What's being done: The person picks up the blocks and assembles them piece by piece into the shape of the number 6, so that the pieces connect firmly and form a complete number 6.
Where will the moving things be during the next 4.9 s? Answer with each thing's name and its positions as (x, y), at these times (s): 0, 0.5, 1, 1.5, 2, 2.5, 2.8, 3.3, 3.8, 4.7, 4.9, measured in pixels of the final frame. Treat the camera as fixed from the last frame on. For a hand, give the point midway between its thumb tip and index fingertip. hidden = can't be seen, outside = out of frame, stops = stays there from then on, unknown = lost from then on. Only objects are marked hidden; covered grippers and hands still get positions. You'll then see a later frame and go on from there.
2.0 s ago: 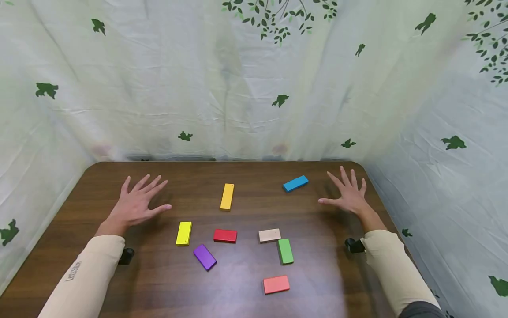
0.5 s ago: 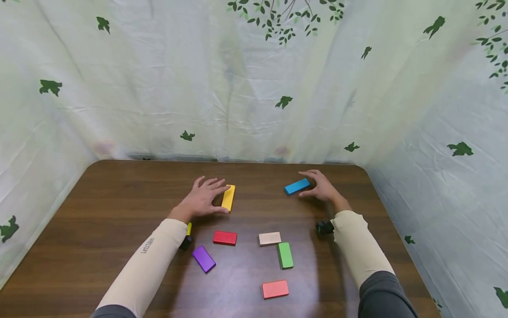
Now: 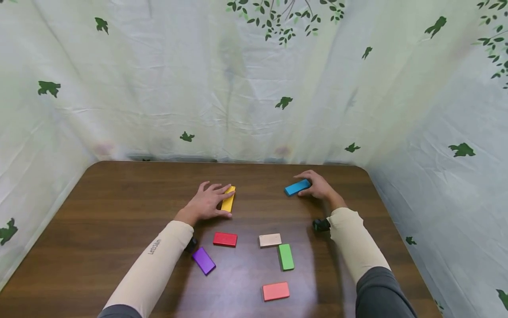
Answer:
blue block: (298, 187) (297, 187) (297, 188) (297, 187) (295, 187) (290, 186) (286, 186) (277, 184) (267, 183) (254, 180) (251, 179)
right hand: (289, 185) (288, 187) (289, 188) (289, 187) (288, 187) (283, 186) (279, 186) (270, 184) (260, 183) (247, 181) (244, 180)

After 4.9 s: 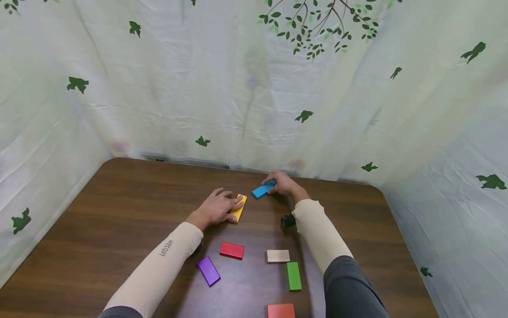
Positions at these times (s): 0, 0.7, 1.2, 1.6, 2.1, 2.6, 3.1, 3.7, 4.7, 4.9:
blue block: (264, 188) (254, 187) stops
right hand: (257, 188) (247, 186) (245, 186) (244, 186) (245, 186) (245, 183) (251, 189) (263, 223) (271, 253) (272, 255)

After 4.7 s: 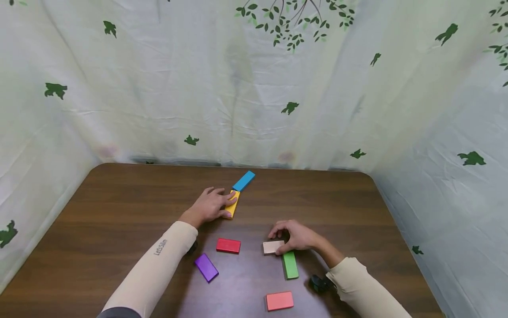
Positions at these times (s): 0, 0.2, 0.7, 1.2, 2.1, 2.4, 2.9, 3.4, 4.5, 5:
beige wooden block: (274, 247) (274, 247) (274, 247) (266, 240) (246, 225) (242, 225) stops
right hand: (264, 246) (266, 248) (265, 248) (257, 240) (238, 224) (233, 224) stops

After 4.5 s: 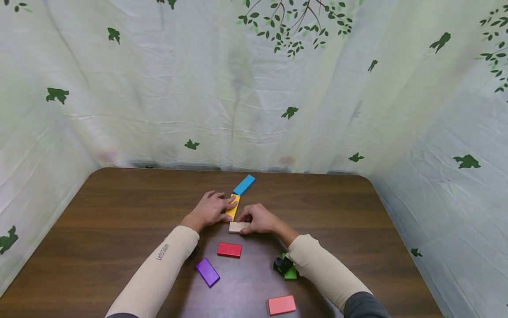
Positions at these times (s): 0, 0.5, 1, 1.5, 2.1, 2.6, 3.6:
green block: (291, 272) (291, 272) (291, 272) (291, 272) (293, 265) (289, 262) (276, 241)
right hand: (231, 228) (232, 227) (253, 232) (275, 254) (283, 265) (280, 262) (270, 242)

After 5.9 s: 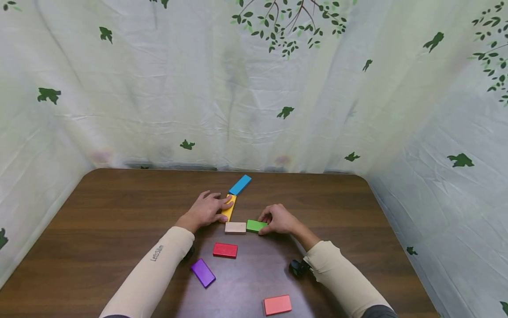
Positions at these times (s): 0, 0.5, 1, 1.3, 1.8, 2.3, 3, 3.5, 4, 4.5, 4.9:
coral orange block: (278, 305) (278, 305) (278, 305) (278, 305) (278, 305) (279, 304) (278, 279) (282, 253) (281, 240) (280, 236) (279, 235)
right hand: (252, 229) (252, 229) (254, 227) (261, 242) (266, 288) (269, 303) (270, 280) (274, 253) (274, 240) (272, 236) (270, 234)

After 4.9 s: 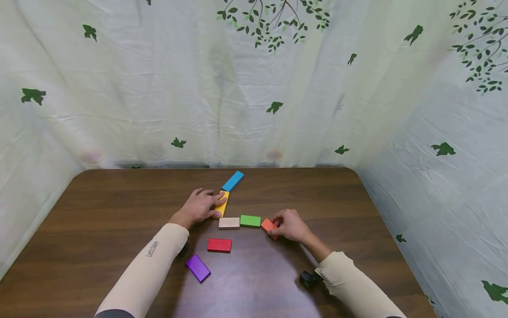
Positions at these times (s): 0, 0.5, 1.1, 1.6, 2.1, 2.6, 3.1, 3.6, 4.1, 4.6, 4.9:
red block: (220, 245) (220, 245) (220, 245) (220, 245) (220, 245) (220, 245) (220, 245) (218, 245) (218, 245) (228, 249) (240, 250)
right hand: (262, 228) (262, 228) (263, 228) (262, 228) (262, 228) (251, 226) (215, 243) (207, 246) (206, 246) (216, 248) (227, 250)

